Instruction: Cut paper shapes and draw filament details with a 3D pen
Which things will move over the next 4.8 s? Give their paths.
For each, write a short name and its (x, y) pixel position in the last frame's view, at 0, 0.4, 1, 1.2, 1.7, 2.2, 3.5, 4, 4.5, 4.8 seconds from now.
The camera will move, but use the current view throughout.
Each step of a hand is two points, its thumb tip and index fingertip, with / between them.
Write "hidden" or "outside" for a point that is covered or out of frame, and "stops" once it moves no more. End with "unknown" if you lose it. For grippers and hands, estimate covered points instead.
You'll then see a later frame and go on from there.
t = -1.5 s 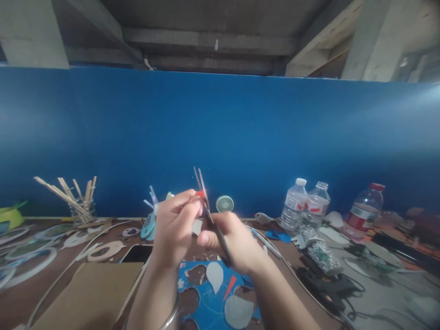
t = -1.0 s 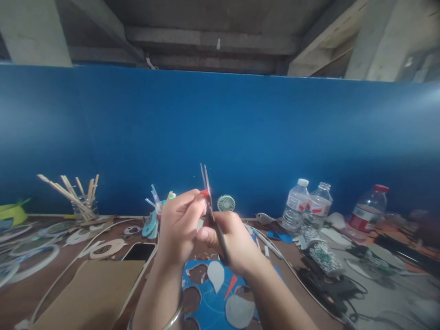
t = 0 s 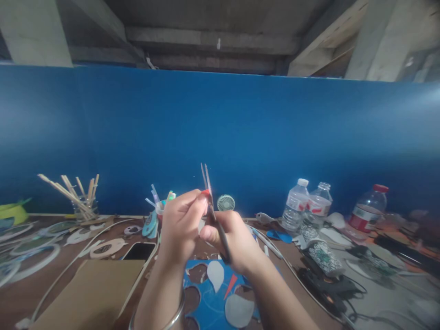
black-handled scissors: (212, 214) (214, 214) (215, 213) (215, 213) (214, 213) (218, 212) (243, 196) (254, 195) (250, 197) (220, 212)
small round red-faced cardboard cutout: (206, 193) (207, 194) (209, 193) (208, 193) (206, 193) (208, 196) (216, 211) (224, 199) (218, 201) (207, 196)
left hand: (202, 196)/(198, 219) (204, 199)/(201, 219) (204, 197)/(201, 220) (204, 197)/(202, 220) (202, 197)/(200, 220) (203, 199)/(196, 223) (214, 210)/(197, 228) (215, 198)/(212, 221) (212, 200)/(208, 221) (200, 195)/(202, 216)
right hand: (194, 234)/(211, 241) (196, 234)/(209, 238) (196, 233)/(212, 240) (197, 233)/(210, 240) (198, 234)/(219, 240) (206, 237)/(230, 240) (219, 220)/(220, 221) (225, 203)/(227, 206) (215, 208)/(219, 212) (203, 236)/(215, 240)

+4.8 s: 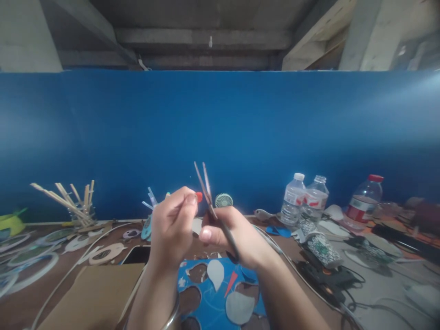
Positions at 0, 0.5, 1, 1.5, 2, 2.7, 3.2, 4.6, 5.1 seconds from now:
black-handled scissors: (212, 212) (204, 216) (207, 214) (211, 215) (218, 217) (216, 218) hidden (235, 196) (214, 218)
small round red-faced cardboard cutout: (199, 197) (197, 196) (198, 196) (199, 199) (202, 203) (201, 205) (199, 209) (206, 204) (200, 203)
left hand: (191, 196)/(194, 217) (188, 197)/(193, 217) (191, 195)/(194, 214) (194, 198)/(193, 217) (196, 201)/(195, 218) (195, 204)/(190, 225) (195, 206)/(189, 224) (201, 200)/(194, 221) (194, 199)/(192, 223)
right hand: (195, 238)/(208, 240) (188, 238)/(199, 251) (193, 231)/(209, 245) (203, 234)/(227, 240) (208, 239)/(237, 240) (206, 240)/(233, 244) unknown

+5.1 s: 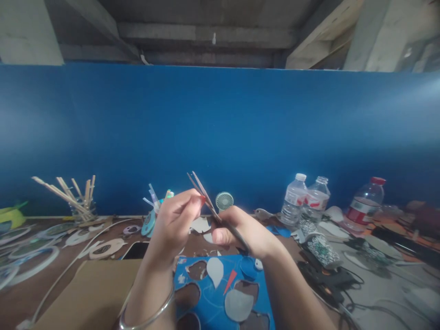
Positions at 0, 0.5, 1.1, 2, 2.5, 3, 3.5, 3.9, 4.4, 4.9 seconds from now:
black-handled scissors: (216, 215) (216, 215) (220, 219) (238, 192) (256, 185) (277, 209) (257, 257) (255, 262) (255, 263) (261, 266)
small round red-faced cardboard cutout: (203, 200) (203, 200) (203, 204) (205, 207) (214, 210) (225, 208) (247, 243) (232, 298) (231, 301) (236, 306)
left hand: (196, 196)/(194, 220) (197, 197)/(194, 222) (198, 202)/(189, 226) (201, 203)/(188, 224) (211, 205)/(196, 222) (220, 204)/(209, 226) (245, 244)/(238, 260) (232, 297)/(229, 315) (233, 302)/(230, 318) (235, 311)/(237, 323)
right hand: (209, 236)/(225, 244) (207, 237)/(228, 242) (210, 242)/(237, 242) (217, 210)/(221, 216) (236, 188)/(227, 188) (255, 217)/(254, 208) (258, 286)/(263, 261) (267, 281)/(265, 264) (263, 281)/(265, 265) (242, 307)/(237, 307)

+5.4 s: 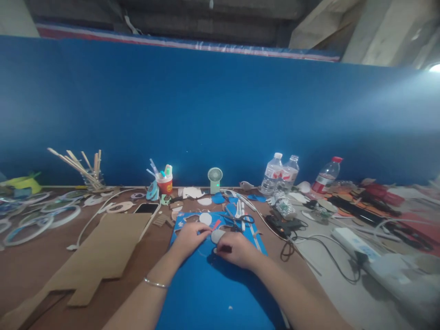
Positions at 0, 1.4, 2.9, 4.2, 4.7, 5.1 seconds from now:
silver and black marker pen: hidden hidden hidden (241, 248) (241, 237) (241, 239)
black marker cap: hidden hidden hidden (219, 252) (202, 221) (209, 229)
left hand: (210, 232)/(213, 233) (198, 220)/(202, 220) (182, 198)/(180, 194) (226, 259)/(223, 267) (204, 229)/(204, 225) (215, 242)/(211, 233)
right hand: (220, 252)/(218, 254) (213, 252)/(211, 251) (230, 231)/(227, 215) (222, 251)/(228, 257) (221, 247)/(224, 247) (221, 245)/(224, 246)

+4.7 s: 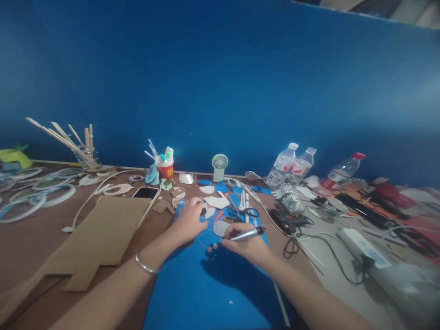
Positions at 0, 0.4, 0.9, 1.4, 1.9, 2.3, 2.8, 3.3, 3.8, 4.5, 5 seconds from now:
black marker cap: (203, 213) (211, 221) (214, 223) stops
left hand: (205, 221)/(206, 216) (217, 235)/(212, 225) (215, 239)/(215, 226) (215, 239)/(215, 228) (217, 237)/(217, 227) stops

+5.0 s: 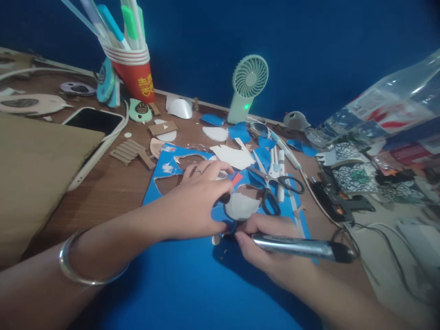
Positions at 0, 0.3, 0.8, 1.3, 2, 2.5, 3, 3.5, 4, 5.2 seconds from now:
silver and black marker pen: (291, 247) (293, 245) (294, 245) (306, 234) (283, 262) (283, 260) (283, 259) (292, 253) (284, 254) (283, 260)
left hand: (229, 223)/(229, 204) (228, 224)/(227, 206) (228, 225)/(227, 205) (224, 232)/(224, 205) (220, 230)/(224, 211) stops
right hand: (240, 234)/(253, 250) (242, 233)/(256, 250) (243, 234)/(257, 249) (256, 226)/(262, 243) (236, 254)/(237, 255) (238, 251)/(240, 255) (237, 248)/(243, 256) (245, 244)/(254, 260) (240, 249)/(244, 257) (235, 253)/(239, 255)

